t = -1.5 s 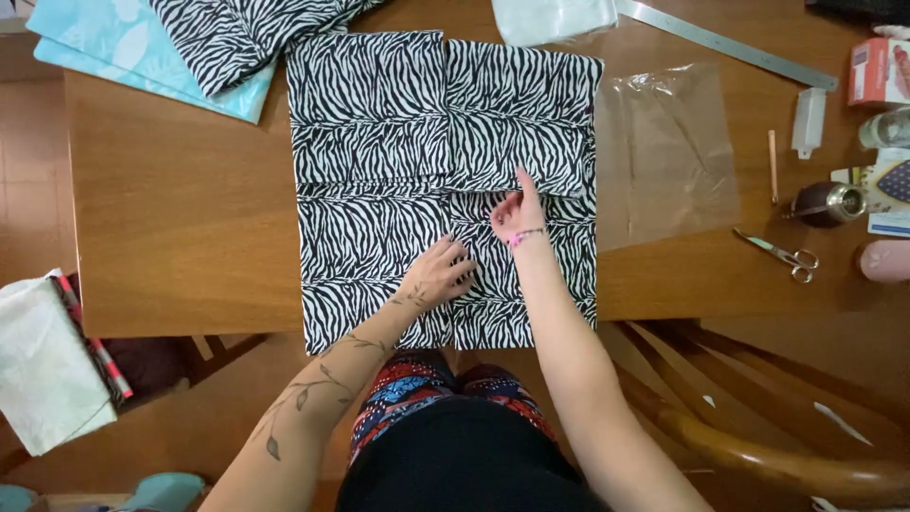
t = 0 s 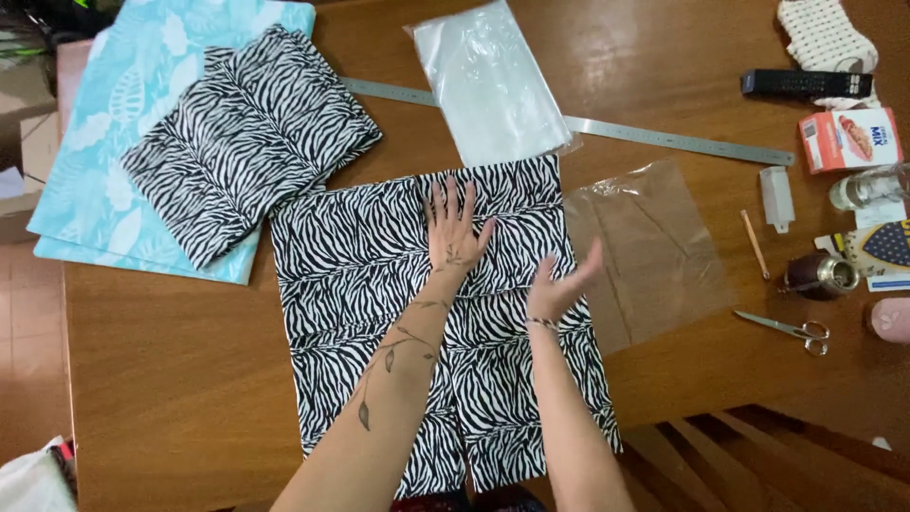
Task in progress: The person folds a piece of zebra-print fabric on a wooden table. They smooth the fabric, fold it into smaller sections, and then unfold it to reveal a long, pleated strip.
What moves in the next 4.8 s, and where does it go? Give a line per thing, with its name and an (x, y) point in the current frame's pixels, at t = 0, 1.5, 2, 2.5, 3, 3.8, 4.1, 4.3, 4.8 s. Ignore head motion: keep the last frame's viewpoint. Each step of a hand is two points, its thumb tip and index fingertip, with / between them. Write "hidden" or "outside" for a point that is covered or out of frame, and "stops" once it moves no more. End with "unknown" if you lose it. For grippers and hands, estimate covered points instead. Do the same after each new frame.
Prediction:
zebra-print fabric piece: (515, 320) (511, 303) (518, 318) (516, 260) stops
zebra-print fabric piece: (364, 338) (364, 338) (364, 338) (364, 338) (364, 338) (356, 299) (364, 273) (361, 275) (356, 282)
left hand: (496, 218)/(470, 181) (487, 323)/(474, 294) (488, 329)/(486, 297) (463, 315)/(458, 293) (473, 338)/(455, 325) (262, 371)/(302, 363) (308, 351)/(309, 354) (303, 345)/(301, 360) (295, 353)/(289, 352)
right hand: (551, 251)/(598, 240) (577, 269)/(579, 260) (564, 434)/(578, 432) (590, 280)/(561, 279) (524, 323)/(532, 286) (416, 363)/(417, 339) (415, 288)/(422, 275) (401, 296)/(412, 266) (404, 342)/(426, 299)

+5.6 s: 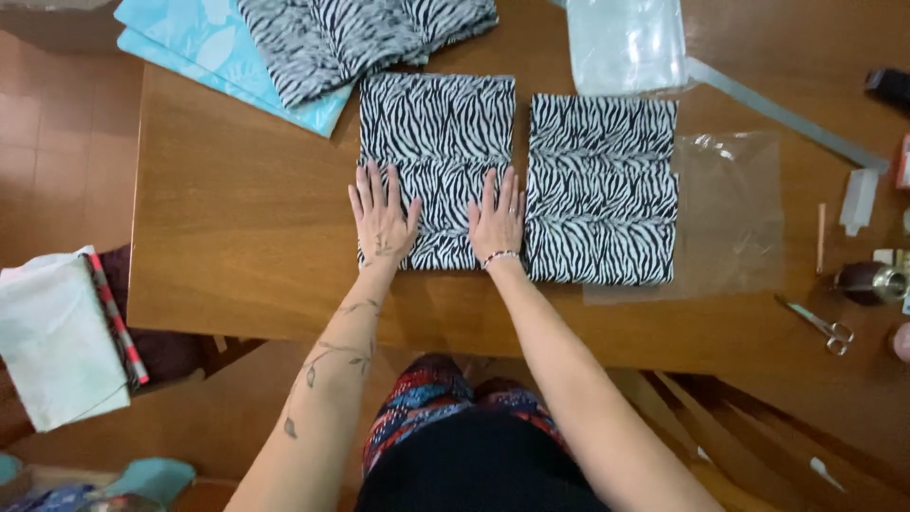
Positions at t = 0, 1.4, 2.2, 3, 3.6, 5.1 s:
left hand: (420, 196)/(391, 164) (540, 139)/(531, 95) (542, 136)/(546, 94) (557, 133)/(543, 88) (544, 179)/(544, 89) (371, 203)/(347, 187)
right hand: (471, 201)/(491, 168) (530, 226)/(547, 192) (533, 215)/(542, 174) (539, 208)/(551, 162) (536, 204)/(548, 167) (534, 233)/(536, 217)

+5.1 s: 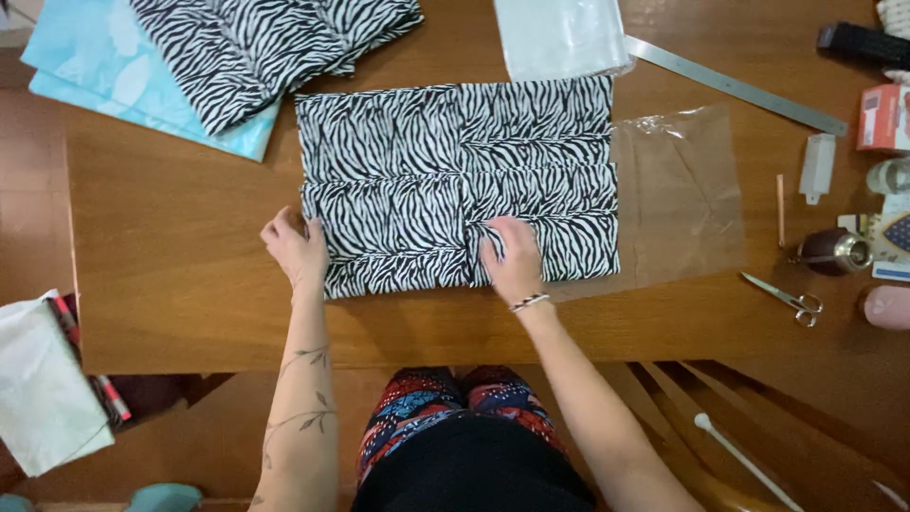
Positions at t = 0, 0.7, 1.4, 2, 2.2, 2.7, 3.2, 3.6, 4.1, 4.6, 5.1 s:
zebra-print fabric piece: (384, 191) (348, 219) (493, 180) (552, 182) (555, 186) (538, 186) (544, 177) (539, 168) (543, 172) (525, 175) (415, 226)
left hand: (319, 223)/(290, 210) (316, 252)/(308, 249) (420, 166)/(419, 137) (609, 172)/(633, 165) (534, 158)/(535, 134) (475, 190)/(465, 177) (462, 172)/(465, 153) (461, 188)/(458, 169) (473, 168)/(467, 156) (455, 180)/(455, 174) (415, 293)/(438, 303)
right hand: (482, 239)/(482, 223) (402, 237)/(421, 202) (502, 248)/(530, 241) (482, 196)/(456, 185) (507, 241)/(490, 233) (591, 173)/(612, 173) (613, 156)/(624, 157) (603, 149)/(622, 134) (607, 153)/(623, 131) (587, 154)/(605, 127) (430, 132)/(424, 119)

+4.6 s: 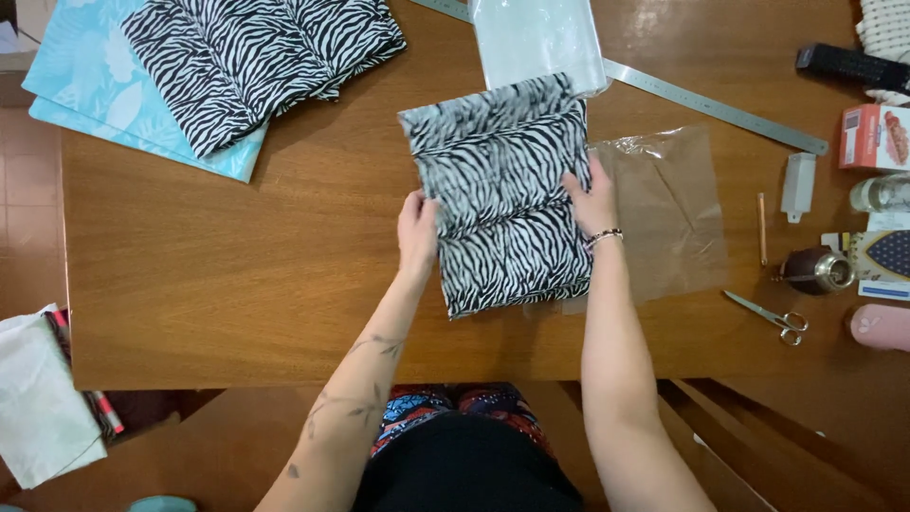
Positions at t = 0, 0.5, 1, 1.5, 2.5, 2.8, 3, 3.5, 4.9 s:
zebra-print fabric piece: (503, 196) (393, 248) (397, 243) (348, 255) (425, 244) (410, 248) (401, 248) (384, 252) (407, 254)
left hand: (435, 202)/(436, 195) (395, 312)/(420, 321) (423, 304)/(389, 259) (241, 307)/(234, 304) (419, 236)/(402, 207) (359, 219)/(330, 201) (310, 227)/(293, 219) (308, 246)/(270, 220) (375, 211)/(357, 207)
right hand: (566, 175)/(583, 149) (407, 156)/(402, 145) (404, 251)/(427, 234) (398, 240)/(398, 244) (485, 224)/(505, 209) (426, 232)/(437, 215) (386, 236)/(394, 216) (331, 246)/(329, 237) (434, 313)/(450, 309)

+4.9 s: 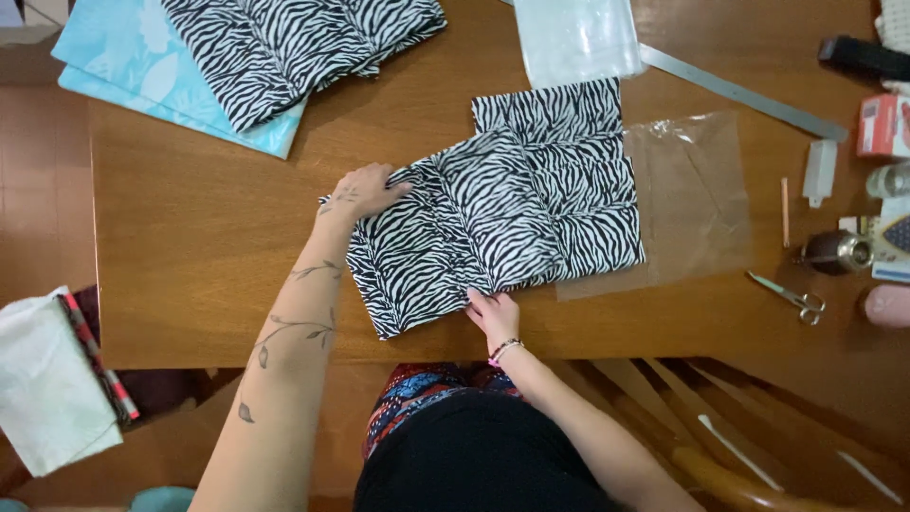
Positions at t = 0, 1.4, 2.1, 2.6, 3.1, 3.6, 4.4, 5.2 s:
zebra-print fabric piece: (569, 181) (569, 181) (546, 197) (543, 189) (543, 189) (539, 189) (537, 207) (532, 205)
zebra-print fabric piece: (444, 230) (393, 189) (393, 189) (393, 189) (393, 189) (373, 194) (340, 232) (336, 225)
clear plastic bag: (671, 199) (668, 205) (677, 218) stops
left hand: (411, 188)/(391, 185) (508, 268)/(528, 232) (510, 286)/(522, 246) (523, 283)/(534, 242) (522, 275)/(532, 242) (434, 248)/(411, 211) (438, 236)/(408, 208) (483, 228)/(474, 204)
right hand: (467, 290)/(480, 287) (684, 298)/(700, 221) (656, 301)/(667, 213) (661, 300)/(672, 213) (649, 280)/(676, 201) (552, 238)/(570, 173) (572, 248)/(577, 223) (570, 215)/(594, 199)

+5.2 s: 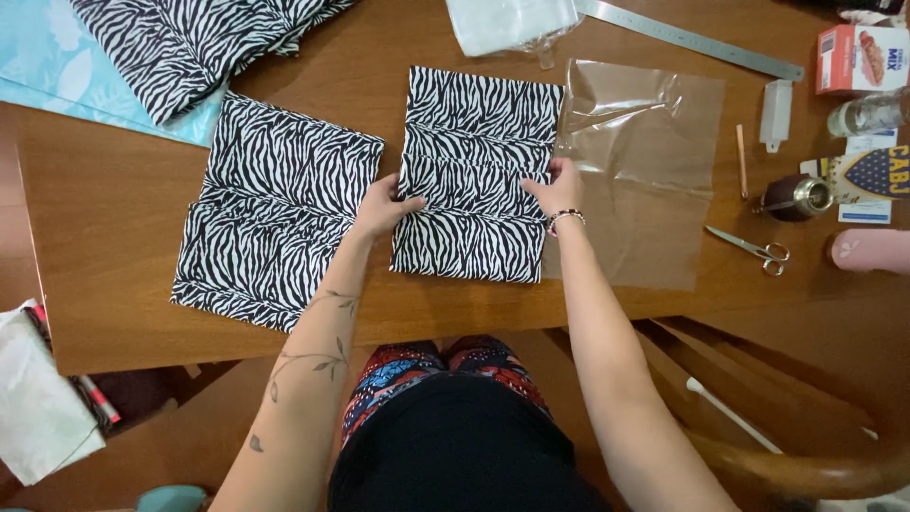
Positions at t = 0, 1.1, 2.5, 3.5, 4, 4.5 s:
zebra-print fabric piece: (476, 175) (462, 182) (465, 163) (466, 194) stops
left hand: (424, 203)/(415, 179) (404, 201)/(401, 187) (423, 147)/(416, 144) (394, 145)/(412, 165) (366, 159)/(400, 177) (439, 232)/(390, 191)
right hand: (521, 183)/(546, 165) (522, 178)/(542, 162) (508, 157)/(522, 149) (503, 218)/(505, 206) (505, 224)/(512, 211) (507, 220)/(518, 212)

